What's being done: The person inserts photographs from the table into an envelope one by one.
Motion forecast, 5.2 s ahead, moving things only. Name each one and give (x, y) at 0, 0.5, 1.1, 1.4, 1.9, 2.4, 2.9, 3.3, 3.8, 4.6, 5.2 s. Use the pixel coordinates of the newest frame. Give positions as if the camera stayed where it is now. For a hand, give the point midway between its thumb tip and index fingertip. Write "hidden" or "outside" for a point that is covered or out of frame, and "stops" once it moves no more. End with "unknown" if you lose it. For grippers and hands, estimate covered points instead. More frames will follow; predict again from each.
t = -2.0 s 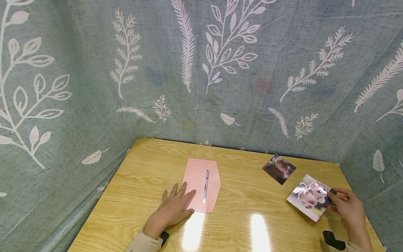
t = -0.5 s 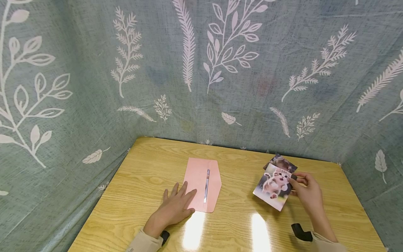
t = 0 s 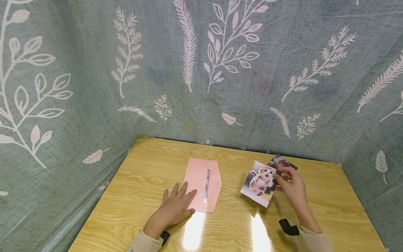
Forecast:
light photo of a white kitten: (260, 183) (250, 181) (241, 178) (237, 178) (232, 178) (227, 179) (222, 183) (219, 186) (216, 187) (212, 187) (212, 187)
right hand: (273, 173) (261, 171) (252, 168) (246, 168) (242, 168) (236, 169) (231, 171) (226, 172) (221, 172) (212, 172) (216, 173)

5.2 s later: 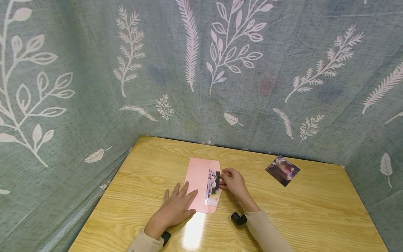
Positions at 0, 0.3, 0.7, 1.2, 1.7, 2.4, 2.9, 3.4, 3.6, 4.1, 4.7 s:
right hand: (217, 174) (218, 177) (217, 179) (214, 179) (211, 179) (206, 180) (205, 181) (212, 178) (221, 174) (249, 165) (268, 164)

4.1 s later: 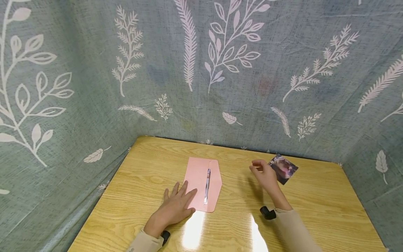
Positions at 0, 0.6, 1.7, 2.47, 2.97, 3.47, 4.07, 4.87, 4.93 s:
dark purple-toned photo: (283, 169) (283, 169) (281, 169) (282, 168) (282, 168) (281, 169) (280, 170) (270, 169) (269, 169)
right hand: (247, 164) (267, 162) (290, 169) (291, 171) (297, 169) (295, 167) (293, 165) (283, 163) (281, 163)

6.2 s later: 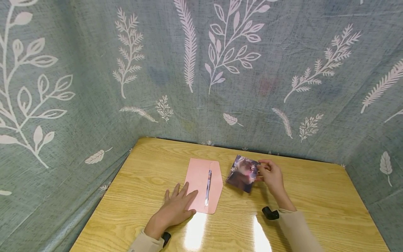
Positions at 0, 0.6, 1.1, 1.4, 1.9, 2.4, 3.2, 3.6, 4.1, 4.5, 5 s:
dark purple-toned photo: (243, 174) (234, 177) (229, 178) (226, 179) (221, 184) (219, 186) (215, 187) (214, 188) stops
right hand: (254, 164) (244, 166) (238, 167) (235, 169) (228, 172) (224, 172) (217, 173) unknown

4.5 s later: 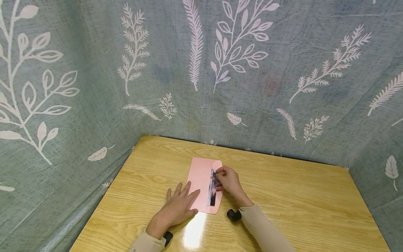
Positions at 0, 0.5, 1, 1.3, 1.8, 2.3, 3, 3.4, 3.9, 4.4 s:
right hand: (211, 175) (217, 175) (217, 181) (216, 182) (215, 182) (214, 182) (210, 181) stops

